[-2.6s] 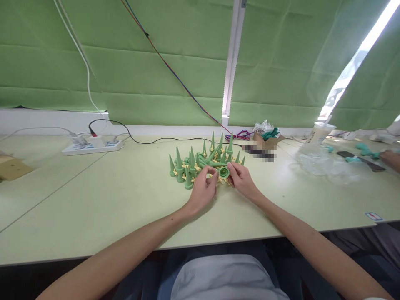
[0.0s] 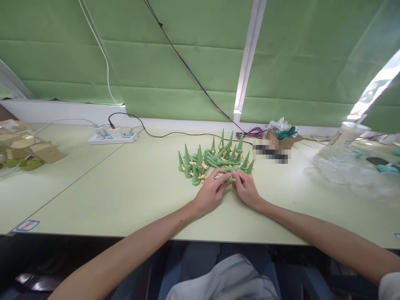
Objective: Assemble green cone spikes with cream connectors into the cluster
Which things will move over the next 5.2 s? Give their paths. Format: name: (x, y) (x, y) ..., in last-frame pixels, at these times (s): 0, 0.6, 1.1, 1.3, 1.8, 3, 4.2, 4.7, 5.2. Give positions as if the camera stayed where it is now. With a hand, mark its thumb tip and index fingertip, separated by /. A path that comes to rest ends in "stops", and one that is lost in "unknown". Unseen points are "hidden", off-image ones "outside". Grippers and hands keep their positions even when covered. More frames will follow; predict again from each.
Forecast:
green cone spike with cream connector: (229, 178) (227, 169) (226, 176) (228, 177) (226, 175) (229, 170) (225, 174) (225, 173) (227, 171)
left hand: (228, 182)/(235, 178) (224, 174)/(222, 176) (226, 171)/(220, 186) (230, 173)/(223, 181) (229, 176)/(220, 179) (229, 178)/(224, 180) (223, 171)/(218, 192) (224, 172)/(218, 184) (228, 177)/(224, 180)
right hand: (232, 171)/(236, 185) (234, 165)/(235, 178) (231, 168)/(234, 179) (232, 169)/(234, 178) (231, 170)/(230, 176) (236, 165)/(238, 180) (231, 170)/(231, 178) (231, 171)/(230, 177) (232, 169)/(236, 179)

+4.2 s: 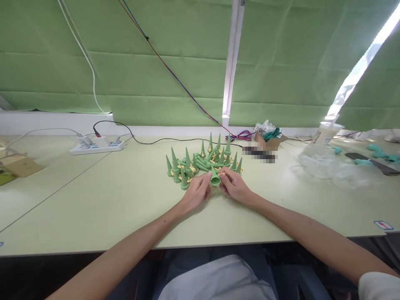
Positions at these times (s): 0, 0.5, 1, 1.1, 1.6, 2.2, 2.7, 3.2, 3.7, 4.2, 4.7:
left hand: (212, 174)/(209, 196) (213, 175)/(208, 188) (217, 180)/(214, 184) (219, 182)/(214, 185) (220, 185)/(217, 184) (217, 180)/(212, 185) (216, 179)/(215, 180) (213, 172)/(213, 191) (216, 175)/(212, 192) (217, 176)/(211, 187) (218, 178)/(212, 187)
right hand: (220, 173)/(221, 181) (219, 174)/(220, 180) (221, 172)/(225, 182) (220, 172)/(227, 183) (221, 171)/(229, 188) (220, 172)/(227, 185) (221, 170)/(227, 184) stops

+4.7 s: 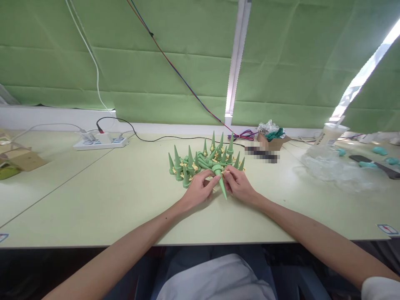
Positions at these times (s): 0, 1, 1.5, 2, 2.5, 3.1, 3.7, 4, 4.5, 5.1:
green cone spike with cream connector: (221, 180) (221, 178) (221, 178) (221, 178) (221, 178) (222, 178) (221, 177) (221, 176) (219, 174) (221, 169)
right hand: (224, 171)/(227, 181) (224, 170)/(227, 181) (224, 170)/(229, 182) (225, 170)/(230, 185) (225, 169)/(231, 185) (225, 169)/(231, 186) (225, 169)/(233, 187) (225, 170)/(233, 187) (225, 168)/(228, 185) (227, 167)/(228, 182)

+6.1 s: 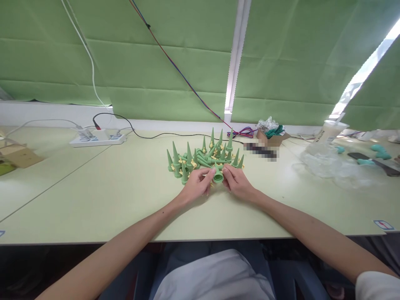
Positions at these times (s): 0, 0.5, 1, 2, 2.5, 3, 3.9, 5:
left hand: (217, 170)/(213, 184) (219, 174)/(216, 177) (222, 180)/(216, 177) (218, 181)/(224, 177) (218, 183)/(224, 179) (223, 182)/(221, 180) (223, 176)/(216, 181) (222, 177)/(218, 179)
right hand: (223, 168)/(227, 180) (223, 169)/(228, 179) (222, 167)/(229, 183) (220, 166)/(230, 183) (219, 169)/(227, 183) (220, 169)/(228, 183) (220, 169)/(227, 181) (221, 177)/(229, 185)

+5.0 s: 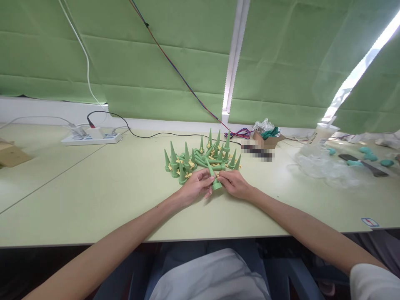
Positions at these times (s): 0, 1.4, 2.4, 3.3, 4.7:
green cone spike with cream connector: (214, 177) (215, 178) (213, 176) (213, 177) (201, 166)
left hand: (219, 178)/(215, 179) (220, 179)/(212, 180) (216, 171)/(215, 185) (216, 171)/(214, 185) (204, 163)/(199, 166)
right hand: (218, 177)/(226, 185) (218, 172)/(226, 183) (210, 183)/(219, 189) (210, 184)/(220, 189) (213, 177)/(211, 176)

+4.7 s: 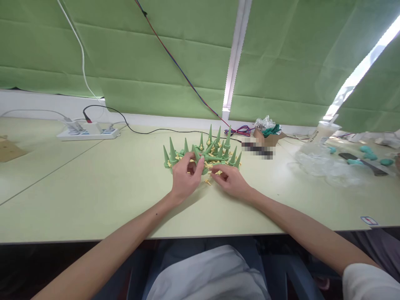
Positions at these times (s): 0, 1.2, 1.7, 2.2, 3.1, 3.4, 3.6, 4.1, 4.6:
green cone spike with cream connector: (201, 163) (208, 168) (209, 168) (212, 170) (212, 172) (212, 171) stops
left hand: (204, 160)/(199, 163) (211, 170)/(205, 175) (212, 169)/(207, 174) (212, 171)/(209, 173) (211, 170)/(210, 175) (210, 169)/(211, 172) (209, 168)/(213, 167) (208, 168)/(211, 156) (209, 169)/(210, 157)
right hand: (213, 174)/(210, 173) (219, 168)/(214, 169) (217, 168)/(213, 167) stops

